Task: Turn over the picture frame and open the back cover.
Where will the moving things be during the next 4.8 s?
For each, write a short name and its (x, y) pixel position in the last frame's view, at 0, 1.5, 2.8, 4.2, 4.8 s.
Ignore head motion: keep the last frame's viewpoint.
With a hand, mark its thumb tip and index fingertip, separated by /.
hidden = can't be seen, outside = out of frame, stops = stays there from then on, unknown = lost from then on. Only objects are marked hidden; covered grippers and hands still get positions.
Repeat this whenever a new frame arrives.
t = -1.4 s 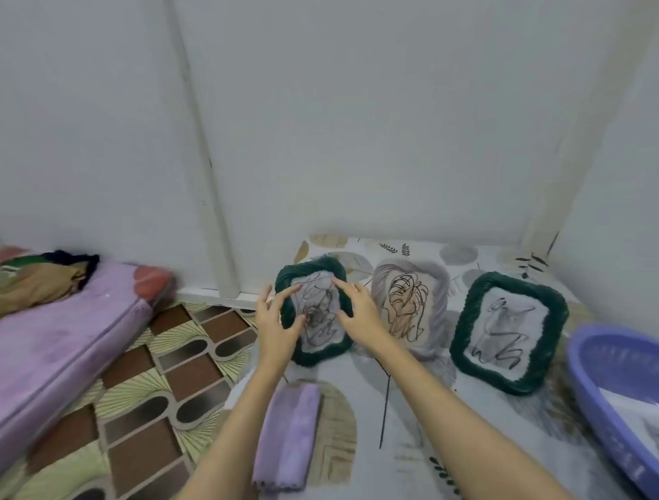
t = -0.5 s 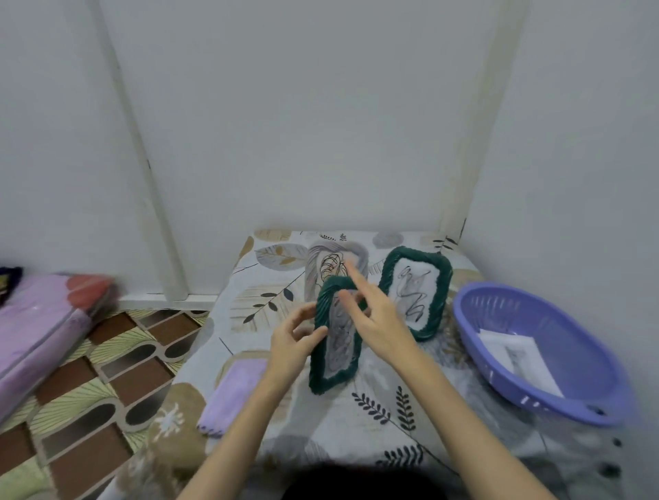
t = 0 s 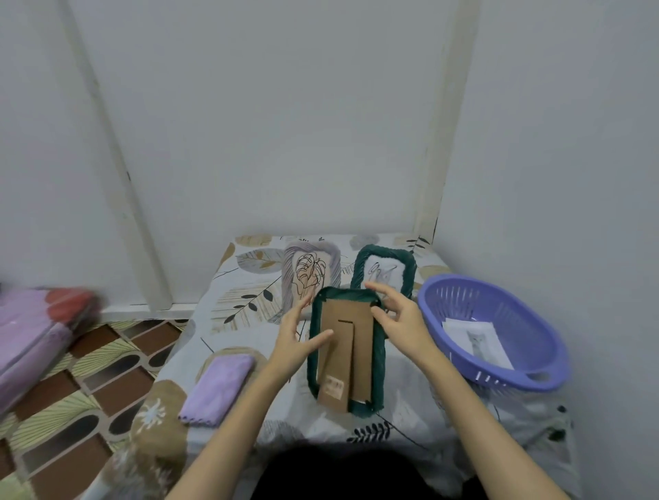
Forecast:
green woven picture frame: (347, 350) (337, 379) (329, 377) (328, 372) (328, 372)
brown cardboard back cover: (346, 350) (336, 372) (327, 370) (327, 366) (326, 363)
left hand: (335, 329)/(316, 292) (313, 322)/(315, 320) (316, 407)/(310, 371) (316, 409)/(301, 358) (312, 414)/(307, 363)
right hand: (372, 307)/(362, 284) (355, 325)/(353, 318) (343, 375)/(348, 355) (317, 389)/(347, 373) (321, 389)/(342, 371)

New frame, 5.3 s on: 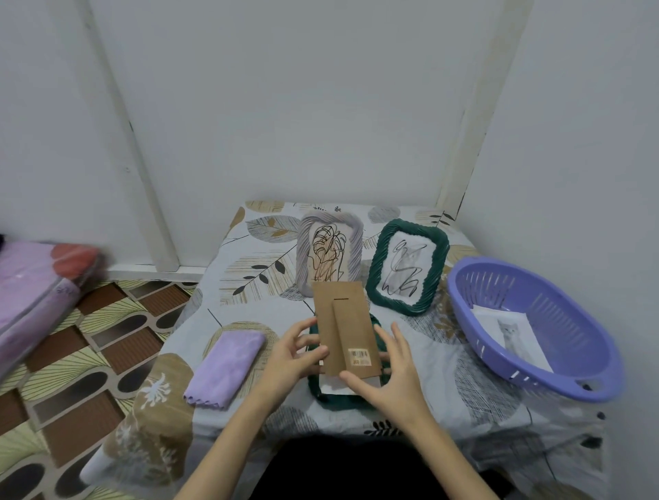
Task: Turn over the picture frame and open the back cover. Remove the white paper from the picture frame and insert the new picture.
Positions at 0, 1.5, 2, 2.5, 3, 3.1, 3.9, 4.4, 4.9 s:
brown cardboard back cover: (346, 328) (405, 360) stops
white paper with dark gray print: (338, 385) (333, 359) (322, 348) (434, 343) (472, 350) (474, 352) (463, 360) stops
gray cat picture on white paper: (512, 337) (512, 337) (512, 337) (512, 337) (512, 337) (512, 337) (506, 339) (499, 308) (439, 302)
purple plastic basket: (534, 327) (534, 327) (534, 327) (534, 327) (551, 322) (547, 323) (526, 328) (533, 329) (533, 329)
left hand: (326, 351)/(323, 321) (316, 356)/(305, 338) (307, 334)/(316, 319) (416, 344)/(411, 308) (478, 372)/(440, 326) (483, 370)/(441, 328) (489, 334)/(458, 291) (482, 287)/(482, 271) (423, 307)/(420, 290)
right hand: (338, 378)/(362, 326) (348, 388)/(342, 358) (398, 349)/(399, 319) (511, 345)/(493, 317) (528, 334)/(516, 304) (520, 339)/(505, 311) (525, 364)/(538, 332) (517, 315)/(510, 309) (465, 317)/(456, 303)

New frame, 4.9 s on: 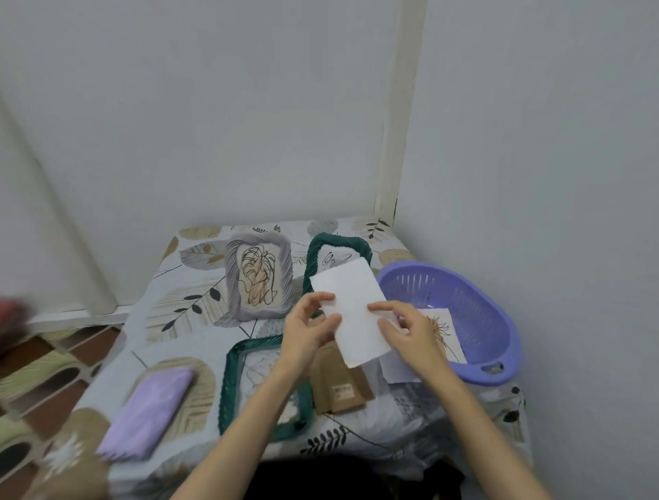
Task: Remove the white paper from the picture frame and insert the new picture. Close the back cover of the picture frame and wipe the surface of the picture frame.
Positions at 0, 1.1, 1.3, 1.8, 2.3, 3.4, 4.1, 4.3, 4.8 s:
green woven picture frame: (264, 388) (264, 388) (264, 388) (264, 388) (264, 388) (266, 394) (268, 392) (269, 392) (277, 392)
brown cardboard back cover: (339, 378) (339, 378) (339, 378) (339, 378) (339, 378) (266, 391) (266, 388) (268, 387) (274, 389)
gray cat picture on white paper: (355, 310) (258, 384) (259, 387) (259, 394) (255, 394) (228, 415) stops
left hand: (339, 317)/(335, 302) (242, 418)/(245, 374) (245, 425)/(247, 379) (252, 430)/(252, 380) (249, 428)/(253, 370) (247, 426)/(253, 369) (249, 419)/(247, 367) (248, 416)/(248, 366) (263, 409)/(251, 369)
right hand: (378, 321)/(366, 309) (283, 405)/(279, 383) (287, 406)/(284, 387) (279, 400)/(281, 368) (275, 401)/(282, 367) (264, 391)/(273, 360) (261, 385)/(278, 357) (261, 386)/(279, 356) (270, 387)/(284, 357)

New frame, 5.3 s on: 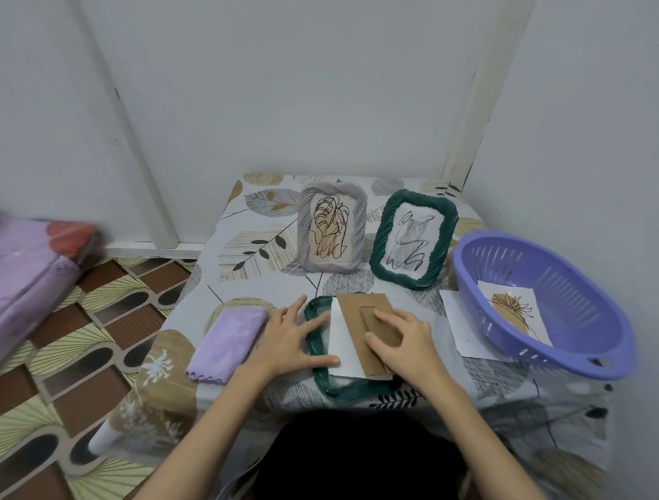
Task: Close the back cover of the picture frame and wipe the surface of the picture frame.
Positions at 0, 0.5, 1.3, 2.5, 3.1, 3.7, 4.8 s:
brown cardboard back cover: (371, 333) (408, 326) (427, 331) (420, 318) (360, 343) (355, 342) (347, 344)
gray cat picture on white paper: (345, 345) (360, 338) (353, 343) (349, 354) (349, 354) (349, 354) hidden
left hand: (339, 361)/(330, 308) (349, 367)/(340, 321) (345, 372)/(330, 322) (344, 377)/(329, 319) (343, 378)/(328, 317) (345, 376)/(325, 324) (338, 374)/(324, 316)
right hand: (366, 334)/(372, 309) (400, 329)/(409, 307) (354, 350)/(352, 323) (414, 317)/(436, 302) (355, 337)/(355, 314) (348, 338)/(351, 314) (333, 342)/(344, 316)

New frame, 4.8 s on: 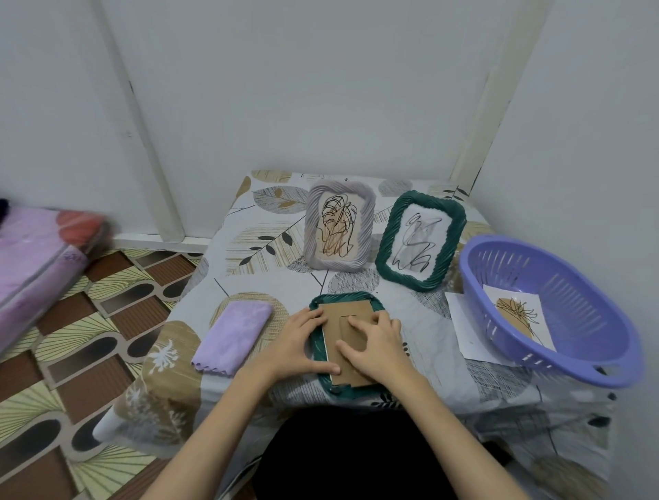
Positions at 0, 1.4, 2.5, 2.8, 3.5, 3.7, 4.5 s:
green woven picture frame: (351, 343) (360, 353) (358, 364) (363, 366) (363, 353) (362, 349) (363, 347)
left hand: (342, 370)/(328, 313) (352, 377)/(337, 317) (341, 396)/(332, 353) (339, 388)/(333, 359) (330, 303)/(318, 294) (338, 309)/(323, 294) (336, 310)/(328, 298)
right hand: (337, 340)/(348, 314) (384, 392)/(385, 376) (364, 382)/(359, 360) (363, 383)/(359, 360) (388, 313)/(391, 298) (374, 308)/(379, 295) (374, 310)/(379, 298)

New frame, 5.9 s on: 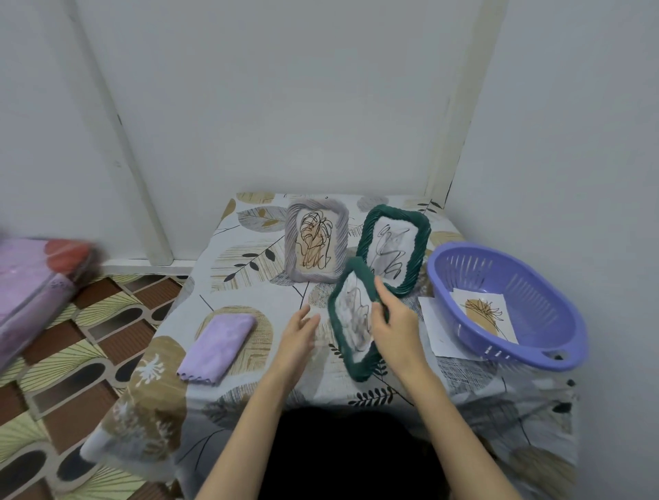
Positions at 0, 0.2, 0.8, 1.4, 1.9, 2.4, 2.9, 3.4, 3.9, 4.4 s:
green woven picture frame: (356, 318) (340, 321) (337, 342) (337, 342) (337, 342) (332, 339) (322, 328) stops
gray cat picture on white paper: (355, 316) (340, 318) (333, 337) stops
folded lilac cloth: (217, 347) (217, 347) (217, 347) (280, 328) (324, 335) (356, 322) (341, 330) (335, 325) (325, 332) (339, 327)
left hand: (318, 313)/(314, 305) (319, 326)/(301, 304) (303, 327)/(293, 308) (283, 311)/(278, 296) (321, 305)/(323, 304) (320, 327)/(306, 314) (321, 376)/(308, 310) stops
right hand: (373, 302)/(374, 271) (368, 317)/(372, 293) (364, 347)/(374, 323) (346, 321)/(345, 318) (334, 318)/(327, 317) (356, 330)/(358, 307) (343, 330)/(342, 317) (334, 322)/(334, 314) (323, 340)/(324, 331) (340, 333)/(342, 325)

